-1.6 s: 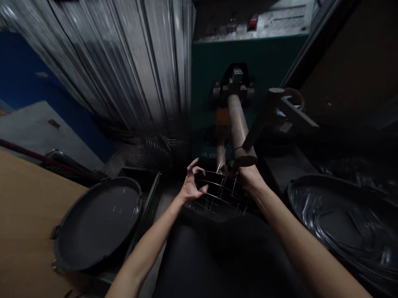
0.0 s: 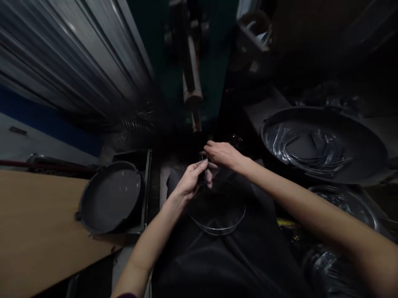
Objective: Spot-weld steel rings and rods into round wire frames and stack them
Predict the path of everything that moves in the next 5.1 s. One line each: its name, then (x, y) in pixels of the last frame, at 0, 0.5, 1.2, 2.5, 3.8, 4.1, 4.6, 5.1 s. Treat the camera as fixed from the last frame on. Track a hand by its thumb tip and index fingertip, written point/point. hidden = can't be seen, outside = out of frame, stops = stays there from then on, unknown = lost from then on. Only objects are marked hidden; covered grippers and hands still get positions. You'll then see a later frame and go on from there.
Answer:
round wire frame with hoop handle: (218, 199) (212, 195) (210, 193) (210, 195) (206, 163) (201, 148) (196, 142) (196, 141)
left hand: (208, 158)/(216, 166) (214, 153)/(213, 156) (208, 153)/(211, 157) (205, 152)/(211, 151) (199, 175)/(196, 147) (195, 158)/(187, 139) (192, 147)/(184, 129) (192, 145)/(184, 124)
right hand: (203, 152)/(207, 152) (217, 160)/(213, 150) (221, 195)/(226, 201) (225, 196)/(218, 194) (201, 146)/(205, 147) (198, 129)/(206, 129) (195, 119)/(204, 119) (194, 118)/(203, 116)

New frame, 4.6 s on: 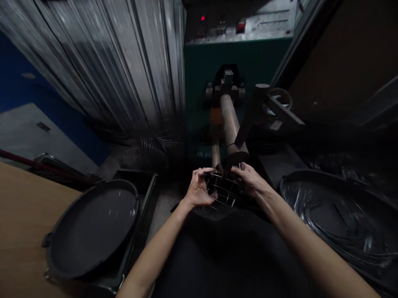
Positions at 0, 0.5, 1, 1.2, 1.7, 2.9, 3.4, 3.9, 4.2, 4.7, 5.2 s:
round wire frame with hoop handle: (222, 189) (221, 187) (222, 190) (223, 190) (218, 192) (251, 215) outside outside outside outside outside
left hand: (214, 192)/(211, 171) (214, 189)/(212, 166) (211, 188)/(207, 164) (208, 190)/(203, 166) (205, 186)/(196, 162) (237, 211)/(242, 213) (252, 255)/(244, 264) (240, 257)/(241, 241) (226, 247)/(232, 230) (229, 238)/(234, 224) (247, 277)/(244, 266)
right hand: (227, 166)/(233, 167) (226, 165)/(232, 163) (233, 155)/(237, 161) (226, 161)/(234, 164) (222, 163)/(229, 162) (220, 236)/(215, 238) (368, 282)/(315, 228) outside/(294, 291) (302, 297)/(284, 281) (292, 278)/(281, 266) outside

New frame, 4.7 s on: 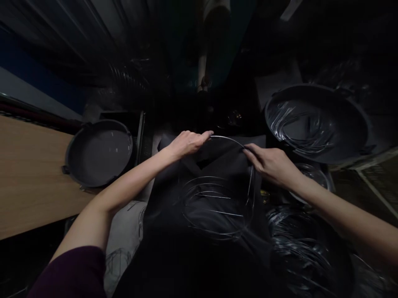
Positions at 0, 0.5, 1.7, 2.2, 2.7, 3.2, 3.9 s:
round wire frame with hoop handle: (219, 195) (219, 201) (215, 192) (210, 167) (209, 164) (203, 161) (202, 158)
left hand: (205, 140)/(210, 132) (212, 154)/(213, 152) (201, 134)/(205, 131) (193, 92)/(196, 91) (194, 87)/(198, 87) (189, 87)/(190, 92) (191, 87)/(192, 92)
right hand: (245, 152)/(241, 150) (256, 171)/(251, 176) (228, 136)/(215, 129) (223, 94)/(214, 93) (220, 90)/(215, 90) (214, 88)/(216, 92) (224, 92)/(222, 104)

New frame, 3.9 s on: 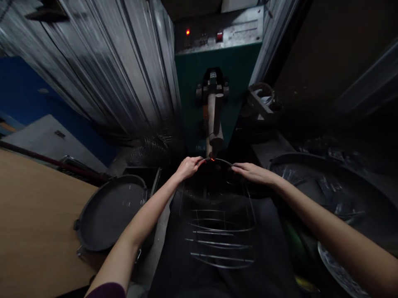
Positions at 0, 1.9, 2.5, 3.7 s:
round wire frame with hoop handle: (218, 223) (203, 181) (198, 172) (196, 173)
small metal clip: hidden hidden (223, 168) (216, 163)
left hand: (205, 161)/(206, 163) (184, 175)/(187, 172) (177, 172)/(181, 169) (178, 164)/(182, 165)
right hand: (230, 167)/(230, 173) (353, 250)/(355, 246) (222, 168)/(223, 171) (214, 162)/(219, 164)

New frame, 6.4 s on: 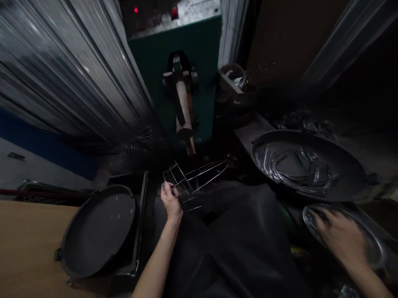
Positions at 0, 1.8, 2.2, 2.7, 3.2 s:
round wire frame with hoop handle: (192, 182) (175, 178) (173, 175) stops
small metal clip: hidden hidden (201, 161) (191, 159) (191, 158)
left hand: (166, 181)/(172, 187) (152, 180)/(159, 183) (150, 180)/(157, 181) (150, 178)/(157, 180) (151, 175)/(158, 178)

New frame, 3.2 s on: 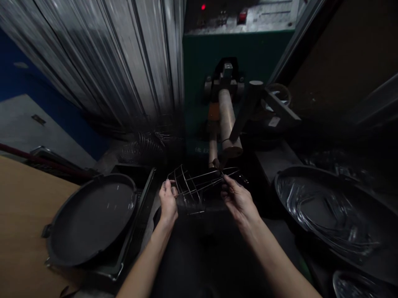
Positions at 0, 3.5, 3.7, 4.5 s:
stack of nested wire frames: (139, 150) (143, 148) (142, 147) (110, 136)
left hand: (169, 178)/(175, 182) (150, 155)/(150, 150) (150, 154)/(153, 149) (110, 150)/(116, 143)

